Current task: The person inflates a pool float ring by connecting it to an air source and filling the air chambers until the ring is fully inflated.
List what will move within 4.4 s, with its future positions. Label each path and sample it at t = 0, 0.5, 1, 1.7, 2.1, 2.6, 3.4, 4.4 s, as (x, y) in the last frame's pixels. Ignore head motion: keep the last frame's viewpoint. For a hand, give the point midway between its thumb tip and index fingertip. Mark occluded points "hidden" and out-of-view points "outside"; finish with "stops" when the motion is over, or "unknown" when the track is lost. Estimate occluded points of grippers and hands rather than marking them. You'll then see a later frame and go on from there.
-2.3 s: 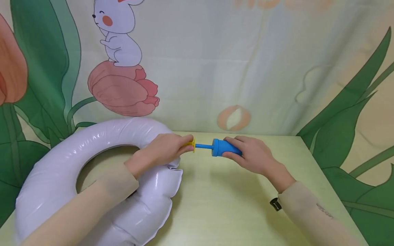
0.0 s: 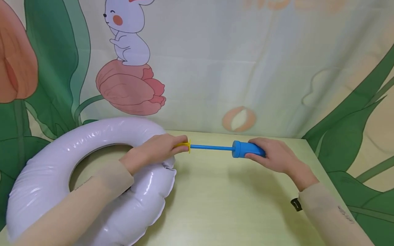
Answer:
white inflatable swim ring: (92, 182) (105, 180) (104, 183) (98, 180) (107, 182) (95, 184) (107, 178) (95, 179)
blue hand pump with yellow nozzle: (240, 149) (224, 147) (224, 152) (235, 148) (216, 151) (236, 152) (220, 147) (245, 148)
left hand: (184, 147) (193, 147) (194, 150) (188, 147) (198, 151) (189, 150) (196, 147) (187, 145)
right hand: (236, 148) (220, 145) (221, 149) (232, 146) (215, 149) (233, 149) (219, 146) (241, 145)

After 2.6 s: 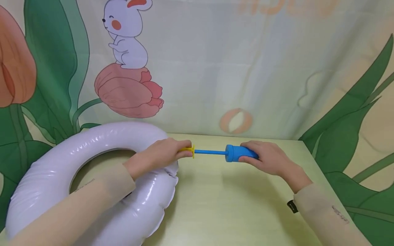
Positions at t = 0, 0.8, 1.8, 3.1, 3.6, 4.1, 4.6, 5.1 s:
white inflatable swim ring: (92, 186) (104, 180) (93, 181) (91, 181) (105, 182) (101, 181) (89, 182) (104, 180)
blue hand pump with yellow nozzle: (233, 153) (218, 148) (242, 149) (243, 151) (223, 153) (226, 156) (241, 154) (216, 152)
left hand: (187, 152) (193, 148) (185, 147) (186, 150) (199, 153) (195, 155) (184, 152) (197, 152)
right hand: (231, 150) (216, 147) (239, 147) (240, 148) (221, 151) (225, 152) (237, 150) (215, 150)

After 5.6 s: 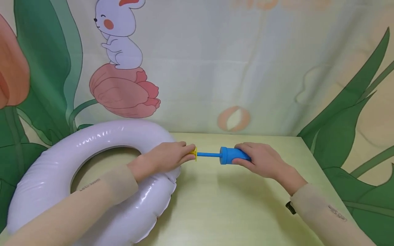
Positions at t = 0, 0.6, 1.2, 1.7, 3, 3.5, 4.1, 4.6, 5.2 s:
white inflatable swim ring: (94, 184) (94, 182) (104, 184) (87, 183) (83, 186) (96, 185) (96, 185) (86, 185) (96, 186)
blue hand pump with yellow nozzle: (228, 155) (231, 151) (222, 155) (242, 152) (239, 153) (224, 154) (217, 158) (242, 156) (216, 156)
left hand: (188, 154) (189, 151) (196, 154) (183, 152) (180, 154) (192, 154) (190, 157) (182, 155) (192, 156)
right hand: (226, 152) (228, 149) (220, 152) (238, 149) (235, 151) (222, 151) (214, 154) (238, 152) (214, 153)

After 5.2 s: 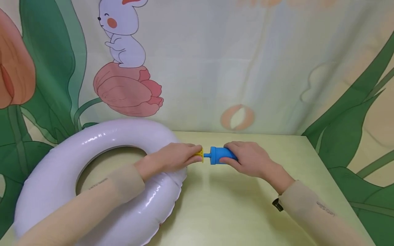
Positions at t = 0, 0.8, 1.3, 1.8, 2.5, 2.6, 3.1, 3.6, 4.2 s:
white inflatable swim ring: (100, 184) (93, 185) (98, 185) (100, 186) (88, 184) (89, 184) (101, 183) (95, 182) (92, 183)
blue hand pump with yellow nozzle: (219, 155) (243, 157) (232, 156) (216, 159) (242, 157) (237, 157) (214, 156) (233, 155) (237, 156)
left hand: (195, 155) (189, 157) (194, 156) (196, 158) (185, 156) (187, 155) (196, 155) (189, 154) (187, 154)
right hand: (217, 152) (239, 153) (228, 152) (215, 154) (237, 153) (233, 153) (212, 153) (230, 154) (231, 154)

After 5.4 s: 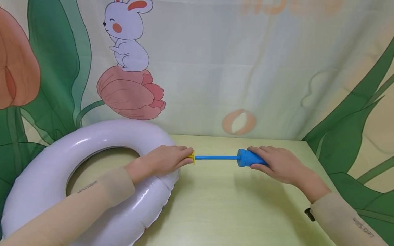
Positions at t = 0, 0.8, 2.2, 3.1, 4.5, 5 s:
white inflatable swim ring: (91, 184) (103, 185) (103, 185) (95, 184) (94, 184) (102, 184)
blue hand pump with yellow nozzle: (246, 158) (217, 162) (216, 161) (233, 164) (242, 164) (217, 164)
left hand: (186, 157) (197, 159) (197, 160) (193, 162) (191, 160) (199, 163)
right hand: (240, 155) (212, 157) (210, 157) (226, 160) (235, 159) (212, 160)

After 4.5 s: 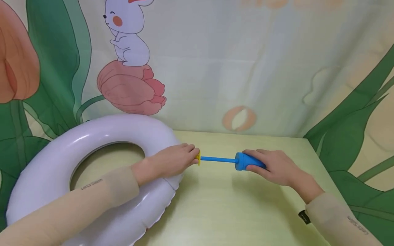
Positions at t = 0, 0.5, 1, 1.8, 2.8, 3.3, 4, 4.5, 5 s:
white inflatable swim ring: (95, 180) (103, 180) (100, 180) (104, 180) (99, 180) (102, 179) (98, 179) (97, 179) (106, 183)
blue hand pump with yellow nozzle: (243, 161) (218, 162) (242, 160) (232, 160) (255, 160) (226, 160) (241, 161) (248, 159) (221, 162)
left hand: (192, 157) (200, 160) (197, 158) (202, 159) (196, 157) (200, 157) (196, 159) (195, 158) (204, 161)
right hand: (236, 157) (213, 157) (235, 155) (225, 156) (247, 156) (221, 155) (235, 156) (241, 156) (216, 158)

